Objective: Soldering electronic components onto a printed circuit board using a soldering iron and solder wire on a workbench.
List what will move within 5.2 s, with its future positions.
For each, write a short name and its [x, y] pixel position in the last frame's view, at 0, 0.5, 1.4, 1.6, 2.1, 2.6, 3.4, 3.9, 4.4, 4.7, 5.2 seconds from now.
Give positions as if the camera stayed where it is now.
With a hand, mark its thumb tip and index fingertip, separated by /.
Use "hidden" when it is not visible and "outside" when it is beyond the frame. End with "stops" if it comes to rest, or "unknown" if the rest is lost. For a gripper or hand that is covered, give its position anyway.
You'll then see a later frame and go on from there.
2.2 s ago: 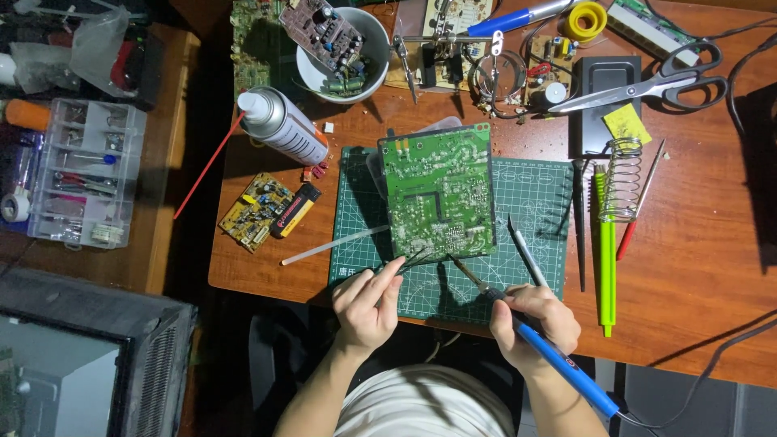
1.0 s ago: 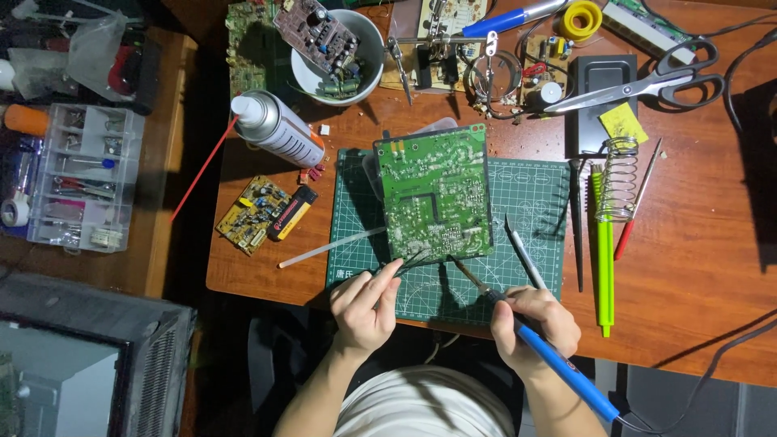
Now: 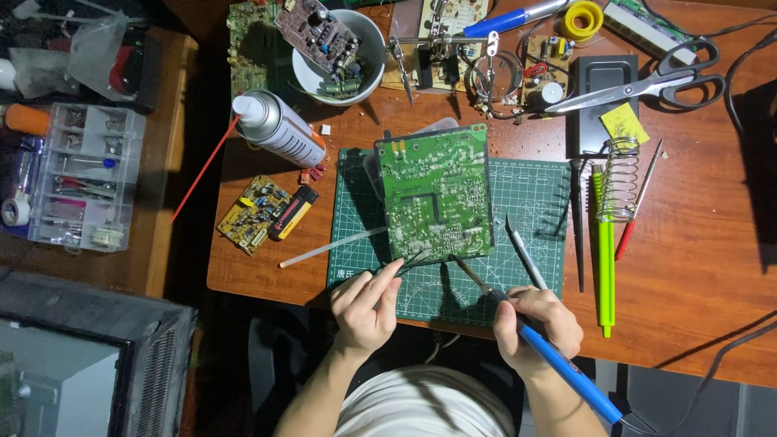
black tweezers: [401, 268] [402, 268] [377, 253] [378, 254] [385, 253] [388, 255] stops
left hand: [396, 279]/[398, 262] [396, 279]/[398, 262] [408, 260]/[380, 265] [410, 259]/[380, 257] [413, 265]/[388, 245] [413, 265]/[386, 261] [413, 265]/[383, 268] stops

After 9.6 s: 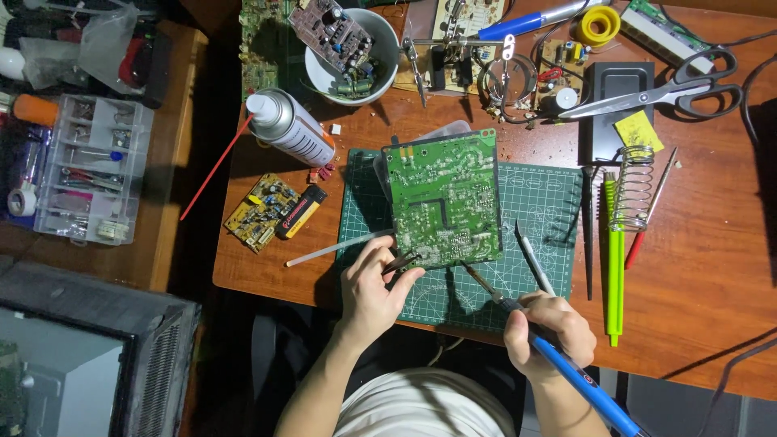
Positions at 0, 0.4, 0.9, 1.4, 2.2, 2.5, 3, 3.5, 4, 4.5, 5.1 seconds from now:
blue soldering iron: [549, 352] [539, 352] stops
right hand: [517, 313]/[529, 320] [509, 314]/[518, 318] [503, 315]/[512, 318] [502, 315]/[513, 319] [506, 317]/[514, 321] [503, 315]/[513, 320] [501, 317]/[511, 323] [499, 317]/[509, 320] [496, 313]/[506, 320] [507, 312]/[515, 321] [502, 312]/[513, 320]

